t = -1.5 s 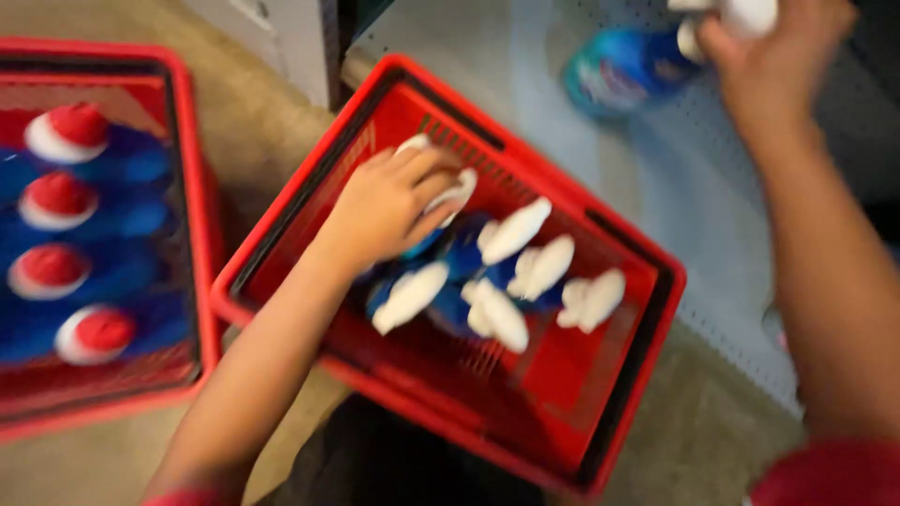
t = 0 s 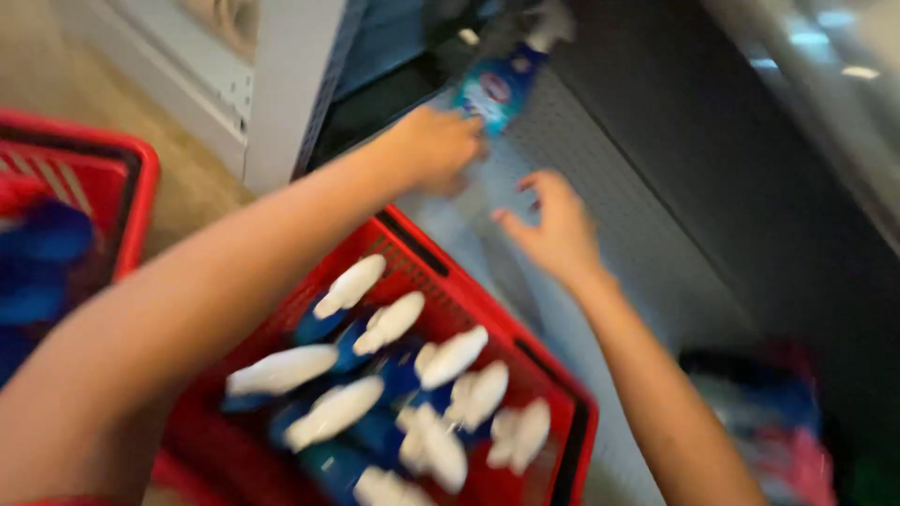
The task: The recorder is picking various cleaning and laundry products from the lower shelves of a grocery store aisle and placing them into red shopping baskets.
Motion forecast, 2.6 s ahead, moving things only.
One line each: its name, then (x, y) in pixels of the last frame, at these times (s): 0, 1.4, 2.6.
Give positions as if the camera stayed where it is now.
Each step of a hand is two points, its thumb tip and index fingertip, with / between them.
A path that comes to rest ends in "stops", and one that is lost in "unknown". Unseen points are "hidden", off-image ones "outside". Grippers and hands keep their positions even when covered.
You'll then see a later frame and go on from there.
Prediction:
blue spray bottle with white trigger: (506, 82) (580, 262) outside
left hand: (451, 200)/(472, 174) (522, 311)/(552, 230) outside
right hand: (491, 220)/(515, 192) (621, 277)/(660, 229) outside

